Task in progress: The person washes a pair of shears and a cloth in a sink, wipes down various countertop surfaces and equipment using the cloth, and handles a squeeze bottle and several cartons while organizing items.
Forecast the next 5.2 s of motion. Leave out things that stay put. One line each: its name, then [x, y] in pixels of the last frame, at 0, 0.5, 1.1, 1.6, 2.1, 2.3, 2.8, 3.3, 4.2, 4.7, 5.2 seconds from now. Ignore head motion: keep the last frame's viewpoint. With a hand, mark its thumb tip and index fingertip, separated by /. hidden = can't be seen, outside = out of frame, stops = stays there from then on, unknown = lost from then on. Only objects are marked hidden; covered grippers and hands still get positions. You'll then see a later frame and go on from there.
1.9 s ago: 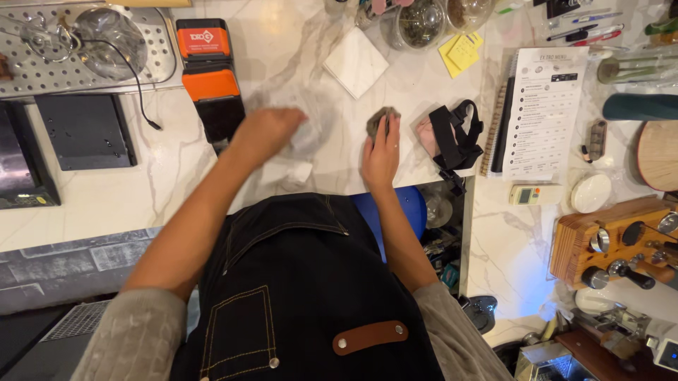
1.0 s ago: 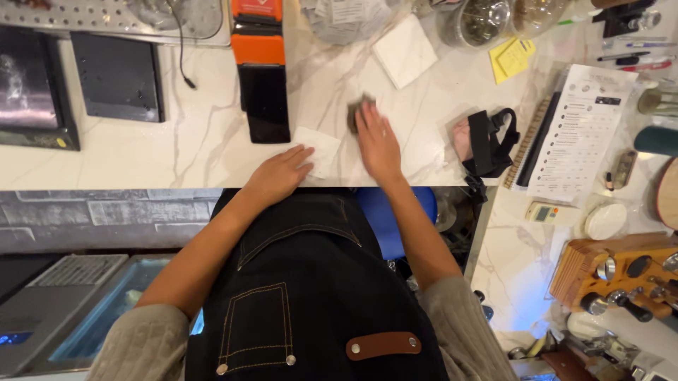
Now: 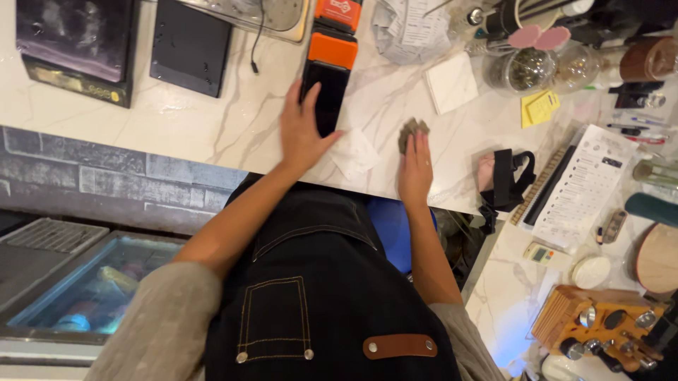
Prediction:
small gray-brown cloth: [412, 134] [415, 154] [309, 148] [92, 126] outside outside [194, 125] [183, 40] [164, 76] [47, 111] outside
black and orange payment terminal: [326, 83] [304, 69] [274, 62] stops
left hand: [339, 130]/[314, 85] [306, 112]/[298, 75] [261, 125]/[258, 105] [30, 149]/[26, 133] outside outside [102, 119]/[101, 101] [177, 82]/[164, 58] [153, 88]/[139, 57] [15, 132]/[15, 107] outside
right hand: [403, 154]/[409, 134] [408, 174]/[413, 156] [310, 168]/[316, 144] [118, 151]/[92, 126] outside outside [203, 115]/[200, 112] [190, 47]/[176, 7] [177, 108]/[164, 82] [77, 136]/[44, 109] outside

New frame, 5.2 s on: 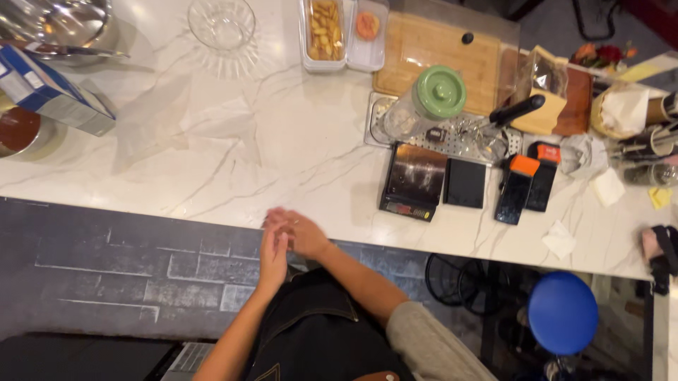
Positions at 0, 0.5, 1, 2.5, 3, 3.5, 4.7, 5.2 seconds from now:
small gray-brown cloth: [275, 220] [302, 138] [307, 192] outside outside outside outside outside
left hand: [285, 236]/[286, 224] [271, 210]/[270, 197] [236, 223]/[240, 213] outside outside outside outside outside
right hand: [284, 240]/[272, 216] [295, 149]/[300, 128] [291, 204]/[300, 181] outside outside outside outside outside

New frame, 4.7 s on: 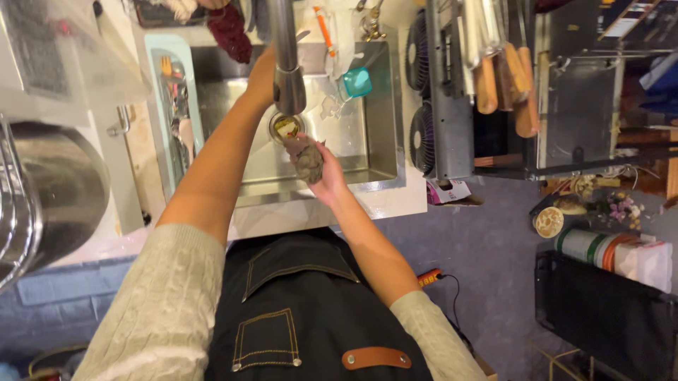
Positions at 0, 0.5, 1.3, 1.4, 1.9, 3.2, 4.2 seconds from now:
small gray-brown cloth: [307, 162] [293, 138] [280, 117] [282, 115] [297, 133] [299, 121] [301, 118]
left hand: [296, 64]/[291, 42] [310, 59]/[301, 28] [264, 103]/[269, 107] [273, 102]/[273, 104] [298, 99]/[301, 107] [299, 101]/[295, 100] [293, 105]/[294, 97]
right hand: [317, 143]/[298, 134] [306, 121]/[290, 116] [288, 110]/[279, 101] [289, 115]/[283, 107] [304, 111]/[303, 110] [297, 120]/[294, 116] [307, 125]/[301, 100]

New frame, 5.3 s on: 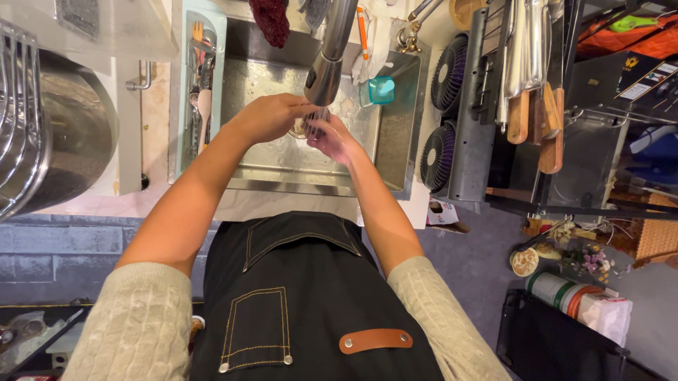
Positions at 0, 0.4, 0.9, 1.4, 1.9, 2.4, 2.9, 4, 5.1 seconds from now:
small gray-brown cloth: [316, 123] [317, 122] [309, 118] [321, 132] [302, 112] [296, 117] [325, 129] [310, 126] [317, 126]
left hand: [292, 119]/[315, 111] [294, 117]/[325, 108] [301, 111]/[297, 115] [306, 124]/[321, 113] [294, 113]/[295, 109] [281, 119]/[281, 116] [324, 111]/[319, 110] [302, 127]/[304, 121] [313, 145]/[310, 143]
right hand: [310, 121]/[309, 117] [309, 122]/[318, 123] [303, 124]/[303, 116] [306, 134]/[317, 132] [304, 113]/[304, 107] [301, 78]/[307, 85] [352, 46]/[332, 51] [309, 131]/[310, 128] [322, 122]/[328, 122]

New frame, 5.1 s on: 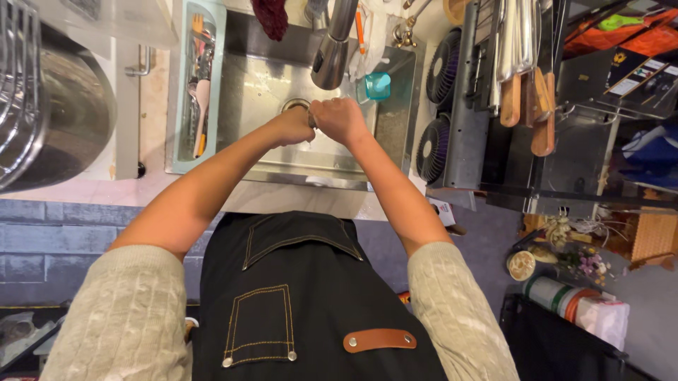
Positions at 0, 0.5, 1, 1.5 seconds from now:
small gray-brown cloth: [312, 117] [343, 143] [307, 154] [277, 175]
left hand: [308, 136]/[305, 134] [282, 163]/[279, 160] [296, 146]/[296, 155] [279, 163]/[269, 163]
right hand: [317, 113]/[323, 113] [331, 150]/[337, 136] [323, 167]/[318, 168] [281, 181]/[284, 159]

